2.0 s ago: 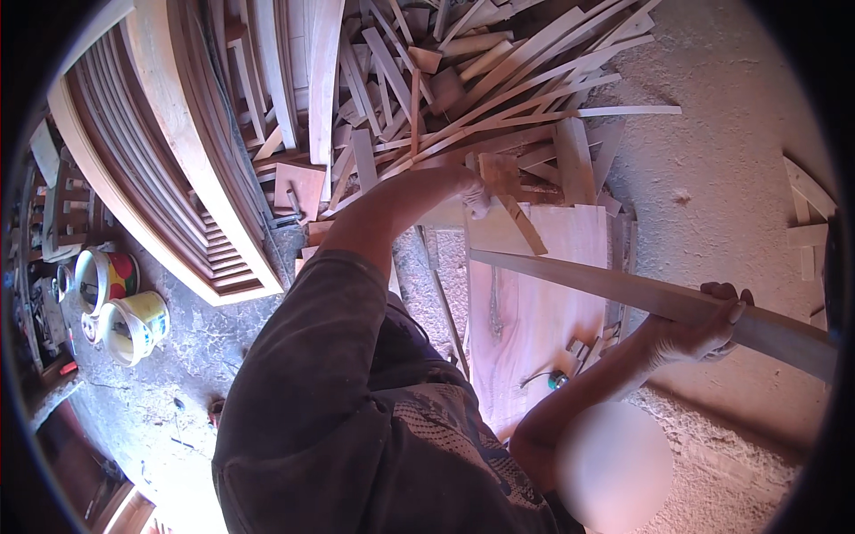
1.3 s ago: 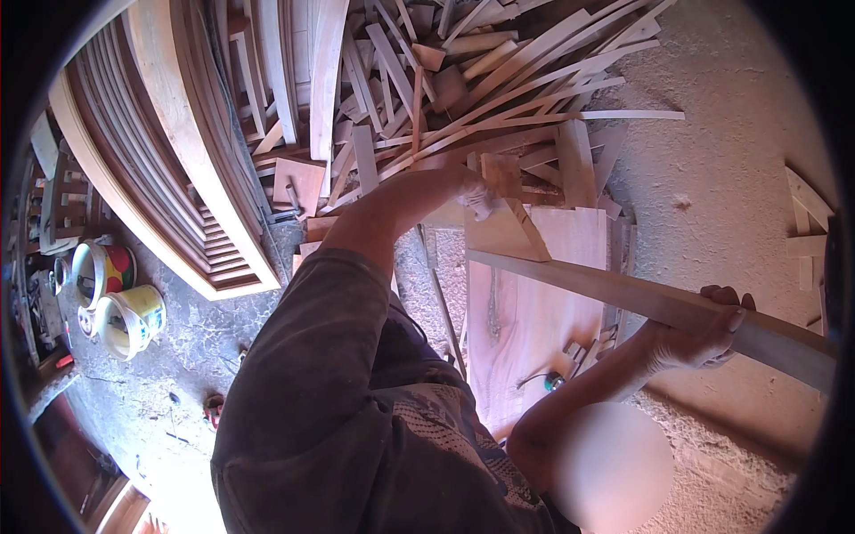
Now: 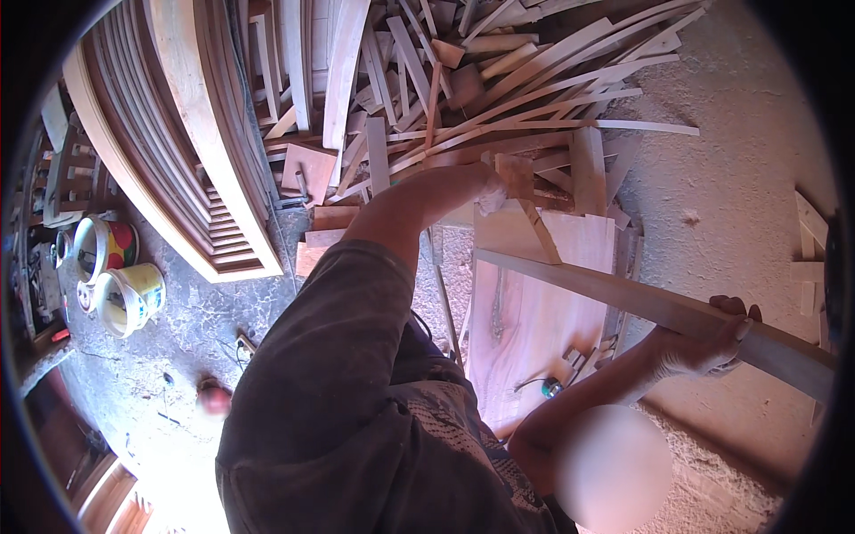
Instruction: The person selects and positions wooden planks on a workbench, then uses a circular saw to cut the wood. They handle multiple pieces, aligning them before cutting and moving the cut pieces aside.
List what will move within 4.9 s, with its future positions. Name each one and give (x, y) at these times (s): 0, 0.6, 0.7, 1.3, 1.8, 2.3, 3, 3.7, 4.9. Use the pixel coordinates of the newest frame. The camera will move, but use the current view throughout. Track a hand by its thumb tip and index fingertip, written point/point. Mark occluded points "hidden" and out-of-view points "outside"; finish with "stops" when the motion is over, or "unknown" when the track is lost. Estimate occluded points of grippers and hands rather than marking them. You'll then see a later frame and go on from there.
long square wooden beam: (652, 303) (654, 299) (654, 299) (655, 301) (651, 298) (639, 298) (640, 292) (642, 307) (631, 301)
left hand: (482, 212)/(484, 207) (466, 198)/(469, 193) (477, 205)/(478, 199) (483, 208)/(483, 205) (479, 207)/(483, 201) (459, 214)/(464, 209) (478, 207)/(484, 203) (494, 242)/(503, 206) (495, 219)/(514, 212)
right hand: (748, 320)/(750, 303) (751, 311)/(747, 301) (749, 310)/(745, 303) (750, 316)/(752, 300) (751, 317)/(750, 302) (758, 322)/(740, 311) (756, 317)/(755, 296) (756, 340)/(760, 316) (760, 336)/(763, 311)

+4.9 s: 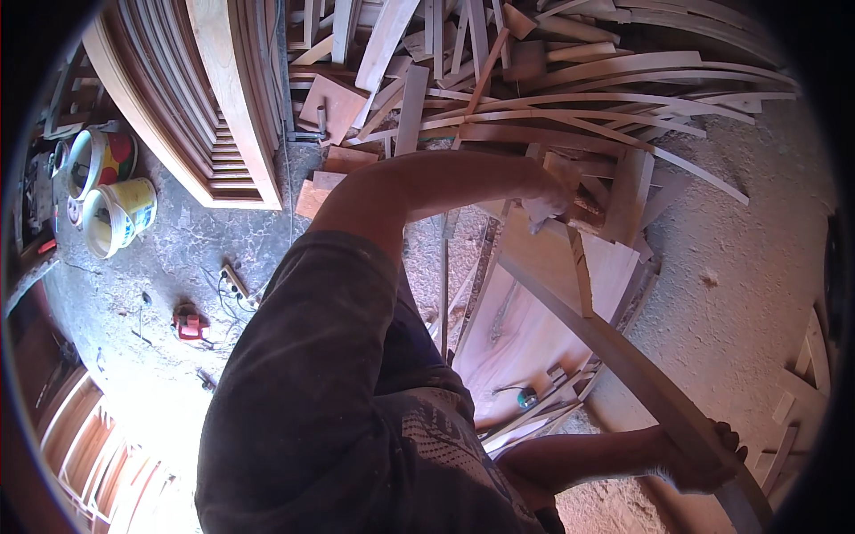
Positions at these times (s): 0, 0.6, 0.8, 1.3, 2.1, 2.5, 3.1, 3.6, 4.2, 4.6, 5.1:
long square wooden beam: (641, 378) (642, 378) (644, 381) (645, 378) (644, 376) (643, 375) (632, 370) (637, 409) (606, 320) (589, 316) (641, 458)
small angle-cut wooden board: (548, 259) (548, 259) (550, 259) (547, 256) (546, 252) (546, 255) (545, 258) (545, 254) (535, 246) (531, 243) (537, 246)
left hand: (529, 228)/(550, 226) (528, 229)/(551, 226) (529, 228)/(552, 224) (529, 230)/(547, 226) (525, 225)/(545, 222) (526, 227)/(542, 222) (526, 233)/(542, 226) (521, 227)/(540, 224) (522, 216)/(541, 219) stops
right hand: (732, 468)/(744, 442) (731, 469)/(742, 442) (731, 468)/(740, 443) (732, 468)/(744, 439) (732, 464)/(742, 439) (728, 464)/(741, 437) (732, 452)/(744, 424) (721, 463)/(727, 447) (575, 333)/(583, 344) (554, 333)/(560, 345) (662, 455)/(677, 428)

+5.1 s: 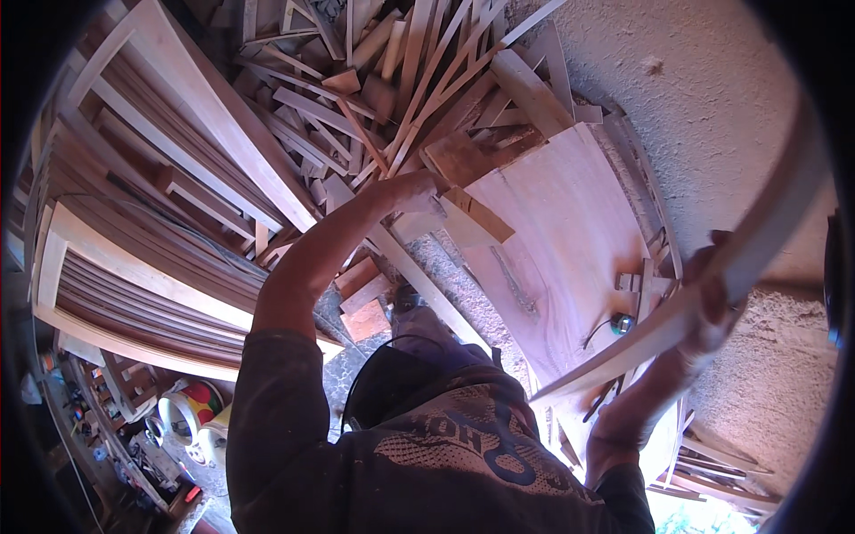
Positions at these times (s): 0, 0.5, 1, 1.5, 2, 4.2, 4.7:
long square wooden beam: (695, 304) (659, 333) (642, 292) (635, 263) (642, 263) (616, 240) (610, 232)
small angle-cut wooden board: (474, 219) (475, 219) (475, 217) (478, 216) (476, 215) (482, 215) (493, 215)
left hand: (438, 217)/(455, 203) (443, 218)/(458, 203) (440, 212)/(441, 203) (446, 214)/(449, 203) (436, 211)/(447, 197) (486, 265)/(441, 194) (488, 257)/(448, 195)
right hand: (708, 282)/(711, 232) (801, 375)/(811, 278) (777, 345)/(791, 255) (744, 258)/(763, 194) (735, 249)/(755, 192) (743, 215)/(750, 159) (780, 240)/(769, 171)

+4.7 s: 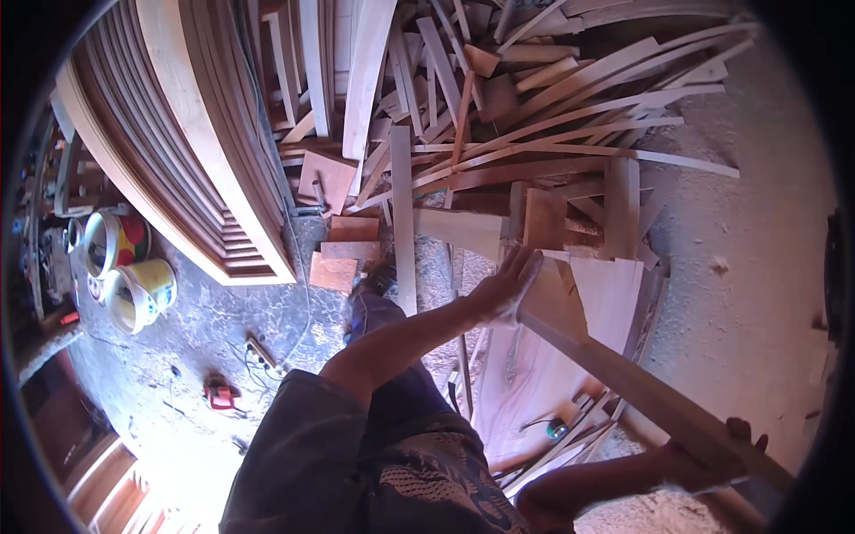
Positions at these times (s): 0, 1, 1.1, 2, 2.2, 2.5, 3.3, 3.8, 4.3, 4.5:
long square wooden beam: (655, 398) (622, 384) (623, 385) (672, 415) (703, 424) (678, 287) (673, 235) (667, 250) (734, 424) (746, 409)
small angle-cut wooden board: (554, 296) (559, 309) (560, 309) (548, 295) (538, 285) (533, 262) (530, 258) (530, 255) (535, 260) (486, 226)
green pencil: hidden hidden hidden (653, 435) (647, 427) (640, 419) (501, 315) (641, 393) (756, 384) (737, 343)
left hand: (519, 322)/(537, 252) (521, 324)/(541, 263) (521, 324)/(541, 262) (513, 319)/(532, 250) (516, 315)/(532, 247) (518, 307)/(530, 238) (517, 311)/(528, 238) (517, 310)/(529, 243) (547, 250)/(541, 226) (487, 199)/(477, 193)
right hand: (744, 476)/(759, 435) (736, 482)/(769, 446) (735, 490)/(769, 446) (724, 502)/(760, 438) (722, 489)/(757, 429) (673, 441)/(678, 394) (500, 315)/(502, 311) (610, 385)/(638, 381) (706, 355)/(746, 363) (760, 352)/(792, 355)

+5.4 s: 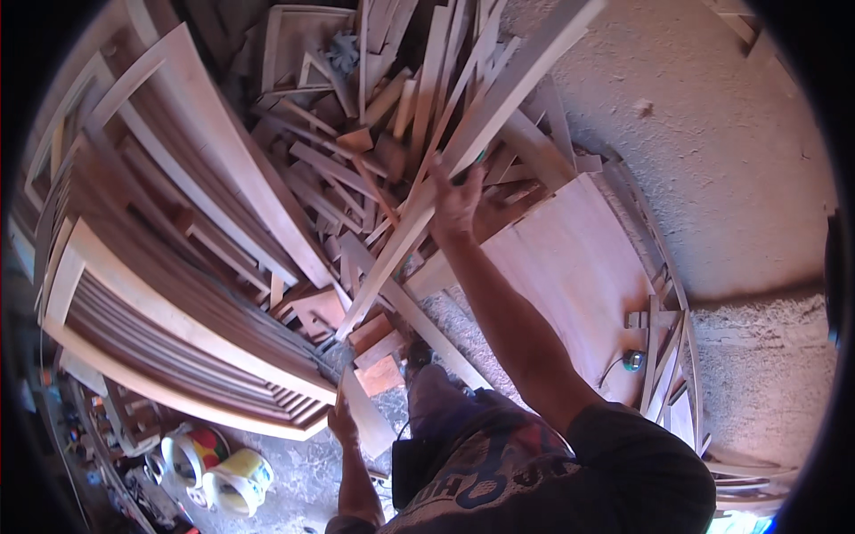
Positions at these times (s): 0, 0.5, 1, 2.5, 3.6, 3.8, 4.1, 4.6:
long square wooden beam: (454, 160) (432, 231) (446, 228) (430, 246) stops
small angle-cut wooden board: (366, 414) (357, 403) (373, 337) (644, 478) (642, 491) stops
triangular wooden slat frame: (664, 358) (664, 358) (664, 358) (664, 358) (662, 402) (664, 366) (670, 290) (587, 292)
green pencil: (478, 159) (503, 172) (520, 181) hidden hidden hidden hidden (668, 361)
left hand: (343, 398)/(344, 406) (341, 388)/(337, 399) (359, 321)/(354, 330) (590, 420)/(585, 420) (598, 428)/(592, 422) (628, 411)/(620, 400) (640, 356)/(625, 358) (566, 350)/(544, 344)
right hand: (434, 158)/(454, 154) (454, 169)/(480, 168) (469, 178)/(502, 172) (647, 484)/(634, 484) (631, 456)/(629, 459) (632, 436)/(628, 439) (633, 402)/(626, 403) (649, 369)/(660, 356)

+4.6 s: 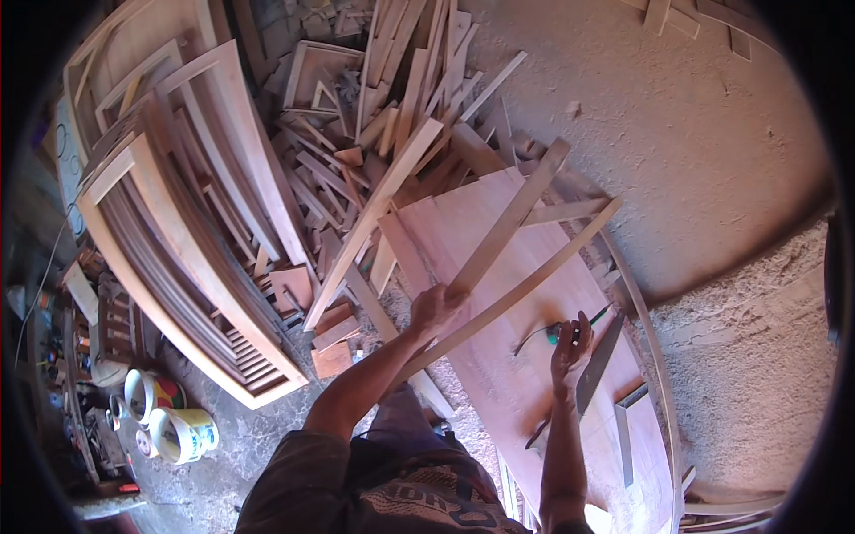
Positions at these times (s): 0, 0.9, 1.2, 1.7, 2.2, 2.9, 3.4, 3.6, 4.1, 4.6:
triangular wooden slat frame: (508, 260) (488, 271) (485, 272) (473, 274) (489, 277) (434, 260) (374, 306) (294, 285) (196, 337) (232, 353)
green pencil: (592, 320) (515, 314) (511, 315) (543, 320) (585, 353) (532, 358) (459, 303) (378, 287) hidden hidden
left hand: (468, 297)/(452, 295) (449, 292)/(435, 280) (443, 291)/(436, 269) (427, 298)/(420, 273) (412, 312)/(399, 296) (356, 327)/(347, 338) (239, 394)/(236, 402) (207, 418)/(214, 405) (109, 332)/(109, 326) (196, 332)/(205, 334)
right hand: (568, 327)/(581, 314) (491, 328)/(507, 309) (490, 331)/(506, 310) (523, 331)/(536, 314) (561, 361)/(579, 348) (504, 375)/(521, 357) (460, 312)/(447, 315) (389, 296)/(376, 301) (271, 360)/(265, 372) (363, 407)/(368, 420)

